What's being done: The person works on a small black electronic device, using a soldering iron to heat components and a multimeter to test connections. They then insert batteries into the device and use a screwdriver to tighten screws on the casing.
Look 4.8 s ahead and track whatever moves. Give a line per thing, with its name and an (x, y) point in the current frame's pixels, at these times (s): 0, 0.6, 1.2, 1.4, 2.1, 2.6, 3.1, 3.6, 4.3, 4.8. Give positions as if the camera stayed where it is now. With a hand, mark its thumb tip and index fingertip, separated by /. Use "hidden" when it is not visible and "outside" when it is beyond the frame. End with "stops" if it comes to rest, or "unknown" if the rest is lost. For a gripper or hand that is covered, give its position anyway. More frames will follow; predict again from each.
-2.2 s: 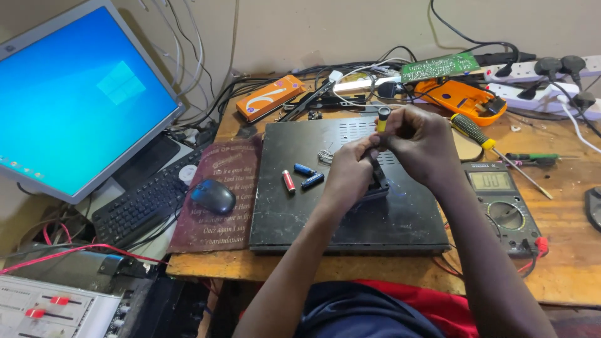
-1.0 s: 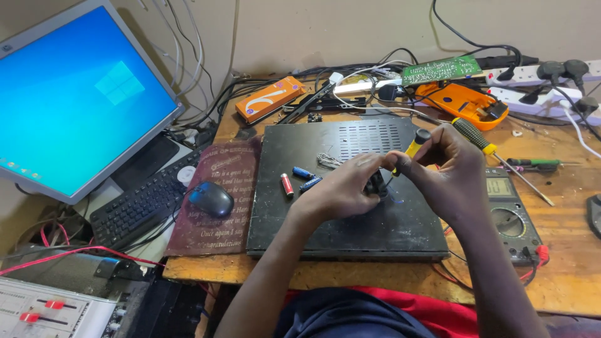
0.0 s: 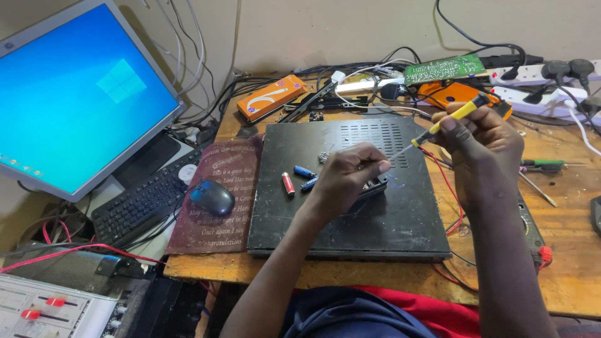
small yellow and black screwdriver: (453, 117) (427, 133) (409, 143) (403, 146) (399, 148) (396, 149) (404, 147) (403, 147) (408, 146) (428, 138)
left hand: (388, 166)/(386, 171) (374, 182)/(383, 155) (397, 175)/(408, 153) (394, 173)/(399, 158) (390, 173)/(396, 162) (401, 183)/(399, 158) (398, 178)/(409, 171) (395, 176)/(400, 153) (378, 176)/(402, 145) (402, 210)/(386, 156)
right hand: (443, 122)/(449, 110) (413, 139)/(428, 145) (397, 152)/(415, 151) (388, 155)/(413, 152) (381, 151)/(409, 150) (390, 163)/(403, 152) (390, 163)/(387, 147) (387, 163)/(406, 158) (391, 155)/(418, 154) (410, 137)/(439, 148)

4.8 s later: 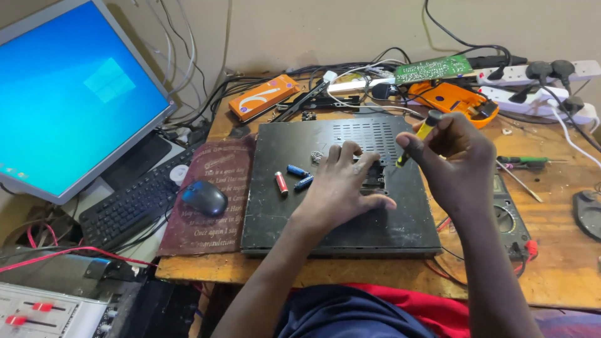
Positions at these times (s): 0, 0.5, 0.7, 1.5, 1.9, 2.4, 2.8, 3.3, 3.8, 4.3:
small yellow and black screwdriver: (420, 135) (407, 154) (407, 158) (399, 156) (409, 163) (405, 159) (400, 159) (407, 161) (396, 159) (401, 156)
small black electronic device: (371, 179) (372, 181) (373, 182) (374, 189) (371, 191) stops
left hand: (395, 207)/(379, 154) (390, 208)/(381, 160) (402, 194)/(398, 169) (401, 187)/(391, 173) (395, 189)/(405, 176) (392, 181)/(402, 163) (394, 185)/(399, 163) (395, 194)/(406, 162) (392, 192)/(396, 167) (397, 186)/(397, 165)
right hand: (402, 135)/(430, 145) (386, 160)/(413, 161) (382, 163)/(418, 167) (379, 166)/(411, 163) (392, 175)/(381, 157) (389, 172)/(415, 174) (394, 175)/(398, 162) (391, 169)/(417, 173) (393, 173)/(404, 171) (387, 168)/(412, 164)

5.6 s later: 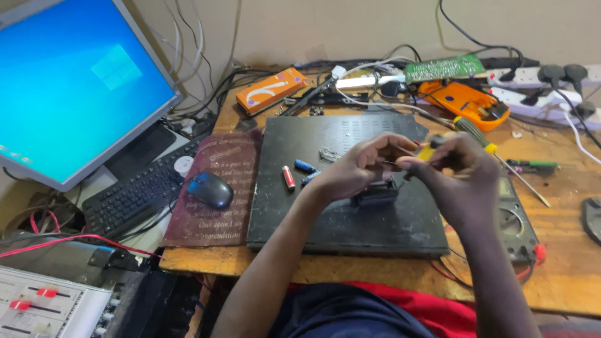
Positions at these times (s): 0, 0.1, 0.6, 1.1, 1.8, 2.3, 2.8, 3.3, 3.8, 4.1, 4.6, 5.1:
small yellow and black screwdriver: (424, 154) (448, 146) (472, 142) (446, 160) (416, 164) (414, 161) (428, 163) (426, 160) (417, 167) (425, 162) (427, 166) (419, 163)
left hand: (392, 176)/(416, 150) (370, 185)/(413, 158) (406, 214)/(380, 168) (390, 208)/(383, 174) (396, 188)/(402, 181) (409, 192)/(417, 170) (411, 190)/(423, 176) (417, 194)/(426, 162) (412, 190)/(413, 181) (413, 190)/(426, 179) (416, 194)/(416, 183) (412, 193)/(417, 172)
right hand: (401, 164)/(435, 164) (421, 150)/(457, 150) (485, 125)/(491, 133) (426, 162)/(457, 161) (394, 171)/(431, 173) (404, 172)/(427, 166) (411, 180)/(403, 151) (402, 171)/(400, 155) (397, 177)/(424, 174) (416, 177)/(407, 150) (400, 168)/(442, 173) (405, 175)/(431, 177)

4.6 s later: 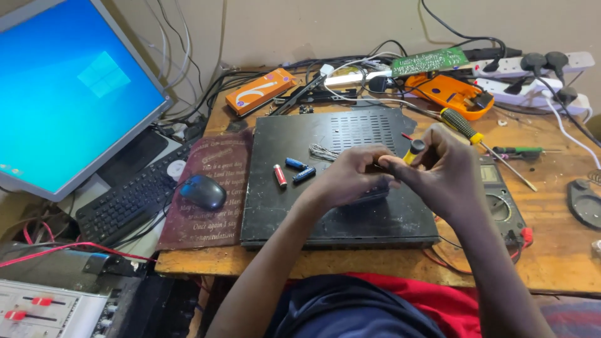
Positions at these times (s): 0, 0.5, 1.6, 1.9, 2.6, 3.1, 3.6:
small yellow and black screwdriver: (409, 158) (401, 155) (403, 161) (400, 156) (398, 155) (437, 140) (447, 131)
small black electronic device: (371, 190) (367, 190) (370, 190) (370, 189) (371, 188) (368, 179) (356, 147)
left hand: (401, 185)/(400, 175) (396, 184)/(401, 164) (396, 184)/(399, 176) (395, 184)/(403, 177) (397, 182)/(402, 180) (378, 202)/(381, 159) (332, 134)/(359, 129)
right hand: (384, 161)/(424, 163) (390, 168)/(414, 168) (383, 167)/(415, 170) (397, 169)/(399, 169) (392, 169)/(404, 165) (418, 141)/(435, 134) (448, 120)/(451, 119)

